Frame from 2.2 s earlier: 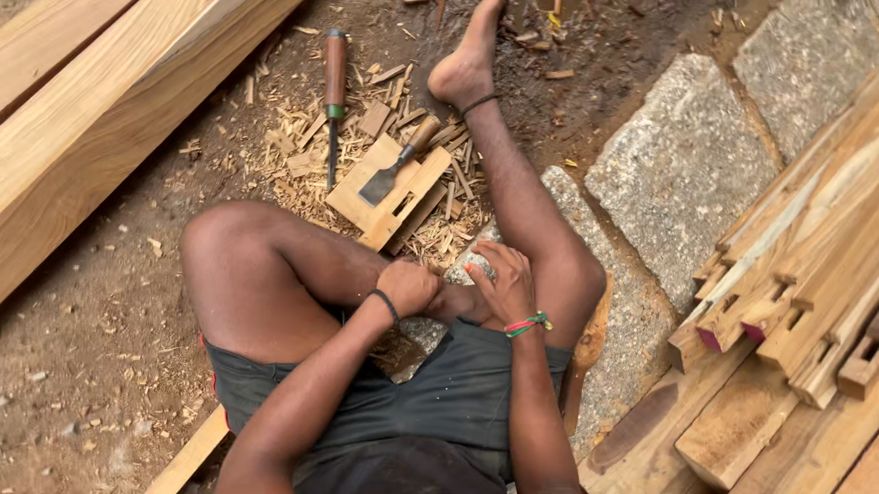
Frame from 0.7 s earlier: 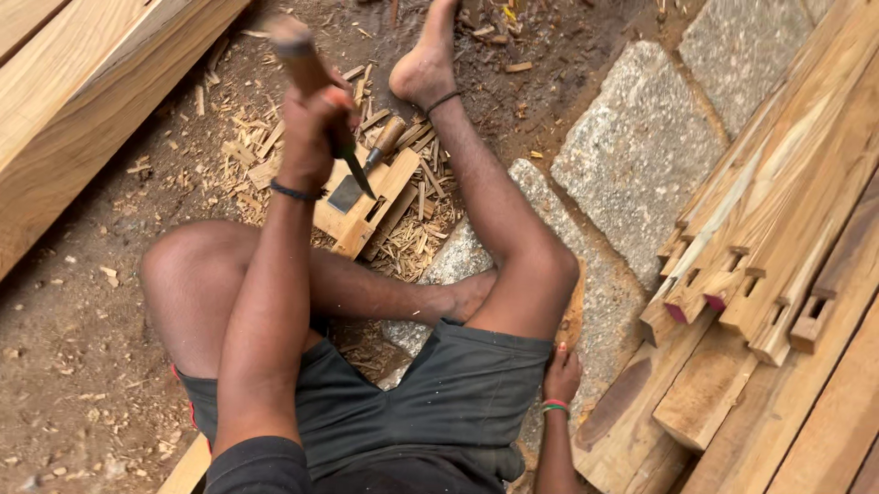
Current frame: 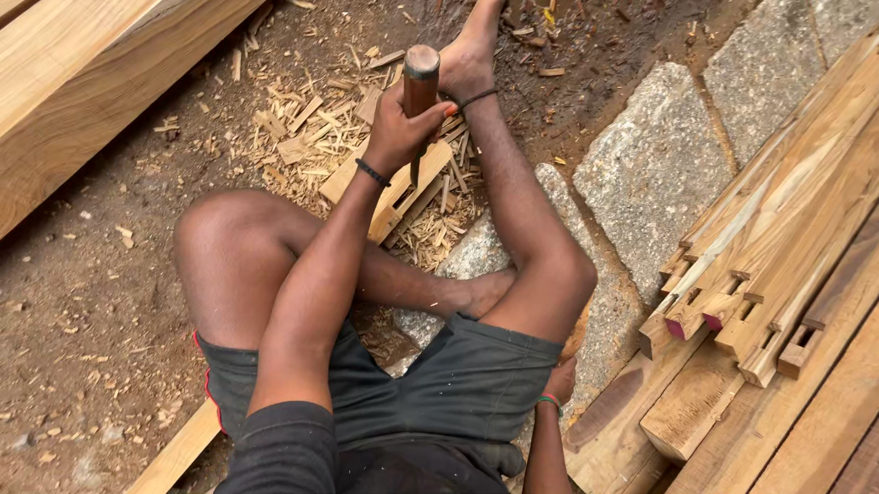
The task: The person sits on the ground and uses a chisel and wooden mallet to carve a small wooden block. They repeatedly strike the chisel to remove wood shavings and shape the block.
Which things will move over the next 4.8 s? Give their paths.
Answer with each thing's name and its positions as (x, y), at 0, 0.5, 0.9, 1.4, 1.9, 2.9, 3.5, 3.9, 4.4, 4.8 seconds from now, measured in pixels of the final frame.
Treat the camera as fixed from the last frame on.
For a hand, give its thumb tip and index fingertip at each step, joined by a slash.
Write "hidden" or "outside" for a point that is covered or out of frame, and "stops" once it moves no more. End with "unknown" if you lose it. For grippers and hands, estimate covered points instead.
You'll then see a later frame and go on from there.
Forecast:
long chisel with brown handle and green ferrule: (419, 121) (413, 112) (421, 130) hidden hidden (437, 147) (450, 153) (454, 159) (457, 176) (366, 108)
wooden mallet: (575, 336) (571, 333) (737, 316) (504, 173) (487, 185) (653, 157) (650, 120) (610, 134) (611, 168) (634, 311)
left hand: (451, 109)/(437, 104) (443, 99)/(428, 94) (454, 135)/(441, 124) (475, 168)/(467, 139) (470, 183)/(469, 158) (469, 165)/(458, 149) (472, 180)/(470, 152) (473, 186)/(472, 161) (467, 200)/(476, 177) (395, 95)/(382, 83)
right hand: (550, 351)/(566, 354) (545, 342)/(557, 349) (663, 312)/(668, 317) (562, 231)/(600, 212) (554, 227)/(589, 208) (560, 225)/(582, 220) (560, 211)/(589, 204) (572, 218)/(605, 205) (576, 246)/(617, 224) (584, 352)/(619, 355)

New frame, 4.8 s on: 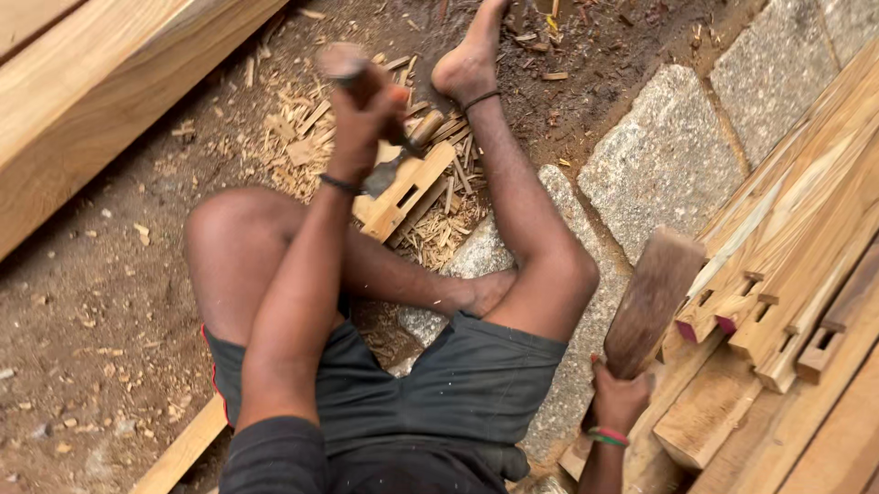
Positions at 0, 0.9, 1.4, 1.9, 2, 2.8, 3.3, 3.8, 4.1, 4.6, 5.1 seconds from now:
long chisel with brown handle and green ferrule: (376, 107) (386, 101) (386, 111) (433, 115) (441, 125) (412, 118) (438, 105) (463, 121) (483, 108) (413, 147) (469, 157)
wooden mallet: (646, 313) (587, 303) stops
long narrow wooden plank with mortise slot: (393, 211) (393, 211) (416, 207) (404, 208) (398, 203) (392, 212) (376, 263) (376, 263) (391, 194) (373, 223) (362, 252)
left hand: (405, 95)/(392, 85) (420, 107)/(406, 84) (440, 122)/(410, 109) (477, 126)/(446, 111) (478, 134)/(449, 114) (435, 126)/(420, 99) (461, 135)/(450, 76) (218, 401)/(127, 368) (195, 444)/(162, 420) (197, 443)/(160, 417) (173, 417)/(131, 392)
right hand: (595, 356)/(631, 359) (619, 305)/(640, 310) (439, 153)/(465, 131) (422, 165)/(452, 134) (420, 166)/(450, 133) (425, 154)/(452, 140) (382, 214)/(422, 141) (433, 140)/(461, 114) (458, 112)/(483, 97) (408, 167)/(428, 145) (452, 169)/(471, 162)

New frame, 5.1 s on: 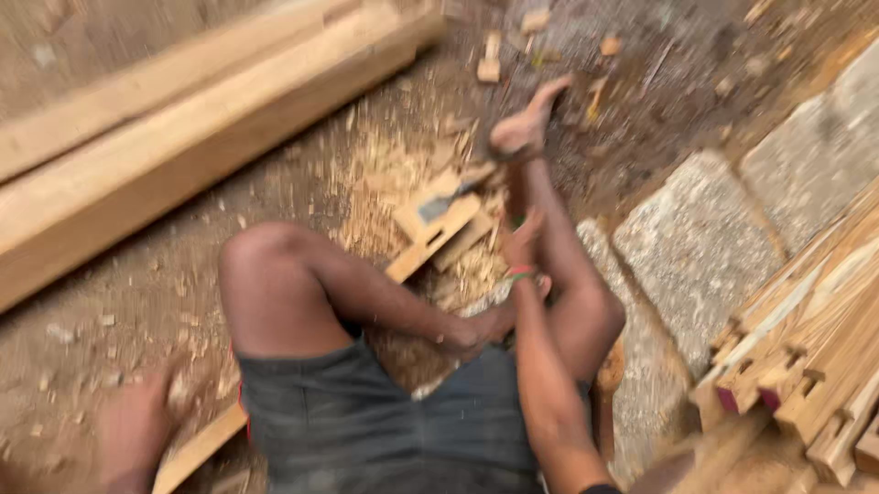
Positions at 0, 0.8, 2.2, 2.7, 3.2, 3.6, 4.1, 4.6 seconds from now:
long chisel with brown handle and green ferrule: (516, 206) (486, 224) (429, 226) (367, 230) (455, 318) (434, 260) (406, 246) hidden
left hand: (206, 383)/(181, 350) (414, 254)/(407, 210) (446, 224)/(440, 214) (406, 223)/(394, 222) (468, 313)/(470, 278) (467, 274)/(454, 266) (439, 243)/(426, 242) (447, 296)/(440, 280)
right hand: (498, 214)/(518, 211) (459, 226)/(473, 217) (407, 261)/(412, 223) (532, 243)/(525, 234) (540, 234)/(533, 220) (494, 221)/(500, 176) (528, 207)/(529, 181) (394, 243)/(431, 231)

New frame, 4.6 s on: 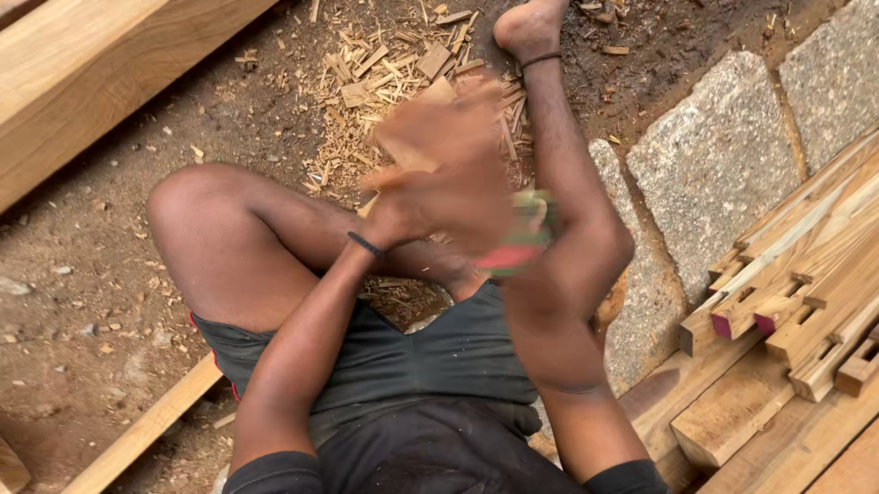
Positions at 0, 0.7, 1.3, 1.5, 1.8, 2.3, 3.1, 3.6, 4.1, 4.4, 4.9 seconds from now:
long chisel with brown handle and green ferrule: hidden hidden (414, 183) (378, 93) (502, 138) (503, 136) (496, 127) stops
short wide-blade chisel: (449, 98) (449, 98) (449, 98) (449, 98) (449, 98) (449, 98) (418, 131) (474, 210) (433, 192) (435, 186) (382, 180)
left hand: (438, 215)/(429, 198) (434, 206)/(436, 181) (442, 188)/(425, 179) (426, 108)/(418, 82) (421, 97)/(394, 34) (408, 83)/(398, 62) (458, 128)/(436, 120) (513, 213)/(502, 202) (480, 182)/(467, 177) (464, 178)/(452, 169) (408, 162)/(395, 169)
right hand: (361, 180)/(407, 157) (379, 182)/(387, 174) (455, 185)/(474, 125) (412, 159)/(423, 122) (486, 151)/(485, 152) (496, 154)/(514, 149) (469, 182)/(481, 165) (502, 197)/(480, 202) (475, 193)/(468, 190) (461, 186)/(459, 177) (471, 181)/(472, 168)

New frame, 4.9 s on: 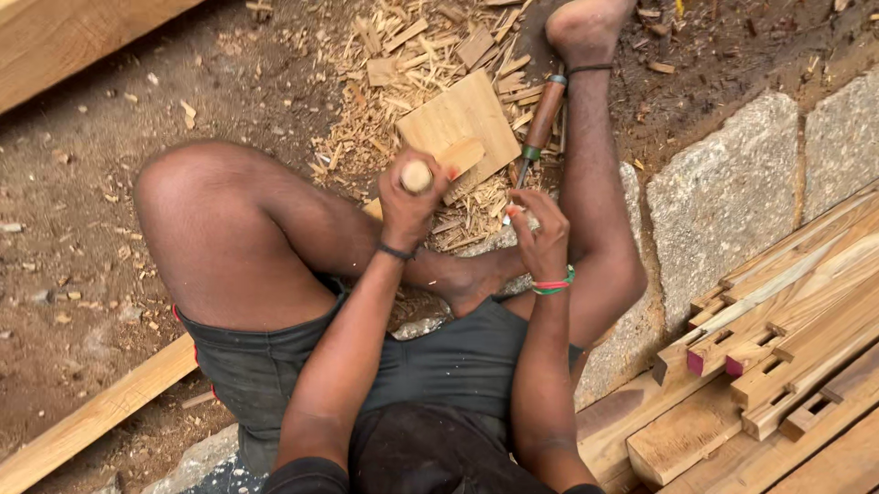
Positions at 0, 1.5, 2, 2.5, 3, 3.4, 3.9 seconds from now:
short wide-blade chisel: (415, 180) hidden (492, 219) (471, 208) (473, 204) (475, 201) hidden
left hand: (451, 171)/(434, 174) (485, 188)/(468, 179) (546, 247)/(538, 245) (533, 224)/(519, 218) (523, 211)/(507, 197) (520, 205)/(506, 196) (499, 192)/(487, 193)
right hand: (512, 207)/(514, 193) (399, 175)/(436, 180) (502, 247)/(500, 228) (460, 197)/(467, 191) (436, 180)/(453, 177) (441, 177)/(457, 174) (431, 177)/(435, 169)

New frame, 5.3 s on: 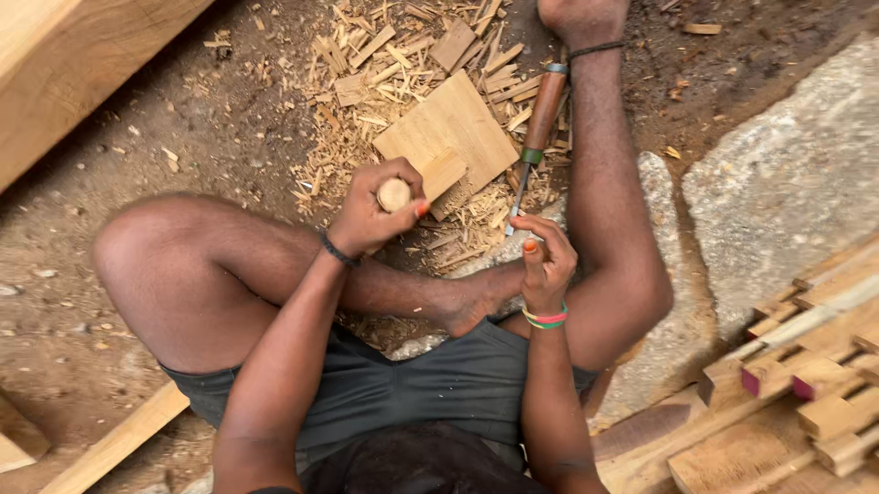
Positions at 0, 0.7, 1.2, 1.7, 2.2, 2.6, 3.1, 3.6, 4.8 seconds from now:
long chisel with brown handle and green ferrule: (533, 152) (533, 152) (533, 152) (533, 152) (533, 152) (533, 152) (533, 152) (533, 152) (532, 125)
short wide-blade chisel: (393, 196) (428, 227) (376, 199) (410, 226) (405, 217) (390, 195) (388, 196) (493, 287) (457, 22)
left hand: (424, 206)/(413, 198) (456, 251)/(442, 231) (421, 227)/(407, 215) (438, 245)/(424, 230) (450, 241)/(420, 176) (405, 211)/(403, 159) (437, 205)/(395, 173) (533, 297)/(520, 270) (351, 145)/(322, 100)
right hand: (526, 239)/(519, 221) (518, 231)/(515, 222) (529, 233)/(521, 226) (517, 241)/(515, 229) (509, 225)/(510, 213) (463, 205)/(470, 192) (466, 203)/(469, 193) (456, 222)/(467, 201) (528, 135)/(556, 123)

